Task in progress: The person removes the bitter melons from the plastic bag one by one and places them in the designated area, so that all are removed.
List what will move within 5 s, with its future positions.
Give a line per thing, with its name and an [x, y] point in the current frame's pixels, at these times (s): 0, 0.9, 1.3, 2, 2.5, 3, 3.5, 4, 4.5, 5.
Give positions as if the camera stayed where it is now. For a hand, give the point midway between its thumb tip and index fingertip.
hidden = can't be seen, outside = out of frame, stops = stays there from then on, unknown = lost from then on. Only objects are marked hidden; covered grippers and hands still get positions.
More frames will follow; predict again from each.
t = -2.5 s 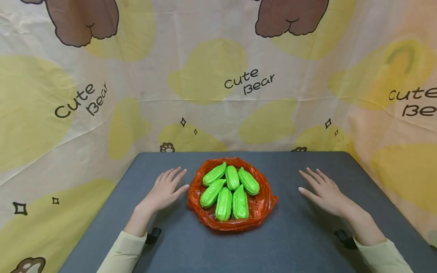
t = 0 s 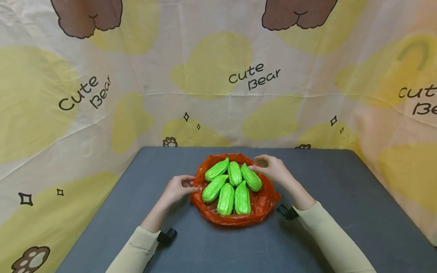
green bitter melon: [251, 178] [251, 178] [251, 178] [251, 178] [251, 179] [251, 178] [252, 177] [252, 176] [254, 173] [257, 171]
right hand: [249, 164] [247, 166] [247, 169] [247, 173] [247, 175] [247, 174] [248, 174] [249, 171] [250, 169] [252, 167]

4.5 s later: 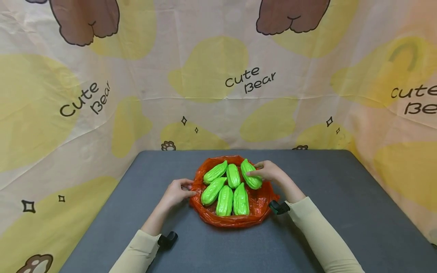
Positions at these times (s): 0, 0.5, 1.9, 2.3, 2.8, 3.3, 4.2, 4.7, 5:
green bitter melon: [251, 174] [254, 172] [268, 167] [274, 167] [283, 167] [292, 168] [303, 172] [303, 175] [300, 176]
right hand: [248, 170] [250, 168] [265, 163] [271, 162] [281, 163] [289, 163] [301, 168] [301, 172] [298, 173]

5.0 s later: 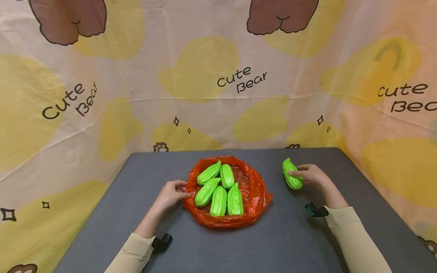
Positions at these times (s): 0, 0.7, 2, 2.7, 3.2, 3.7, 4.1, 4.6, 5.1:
right hand: [291, 171] [287, 173] [287, 172] [289, 173] [294, 170] [293, 166] [291, 164] [283, 163] [274, 162]

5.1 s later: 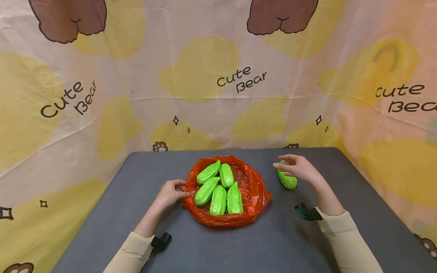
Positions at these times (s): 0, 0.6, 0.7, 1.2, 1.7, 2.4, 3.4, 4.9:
right hand: [274, 162] [262, 163] [260, 164] [250, 170] [243, 178] [237, 189] [234, 195] [232, 197]

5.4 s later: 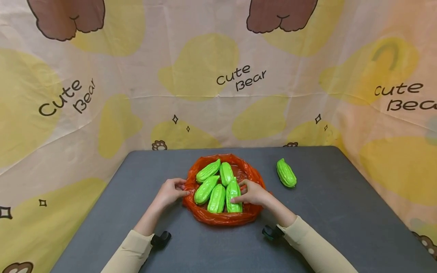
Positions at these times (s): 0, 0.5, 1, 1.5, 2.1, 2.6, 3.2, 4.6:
green bitter melon: [234, 196] [235, 195] [237, 193] [241, 188] [248, 181] [256, 178] [264, 174] [286, 167]
right hand: [232, 194] [233, 191] [236, 188] [239, 182] [247, 175] [254, 171] [263, 167] [286, 160]

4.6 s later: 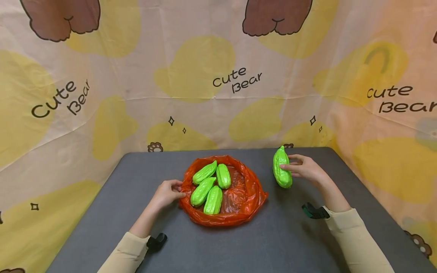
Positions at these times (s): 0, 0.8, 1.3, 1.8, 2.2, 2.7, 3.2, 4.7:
green bitter melon: [282, 168] [294, 166] [298, 167] [301, 167] [302, 167] [303, 168] [302, 170] [298, 174]
right hand: [282, 161] [294, 161] [297, 161] [302, 161] [302, 162] [302, 164] [301, 166] [298, 171]

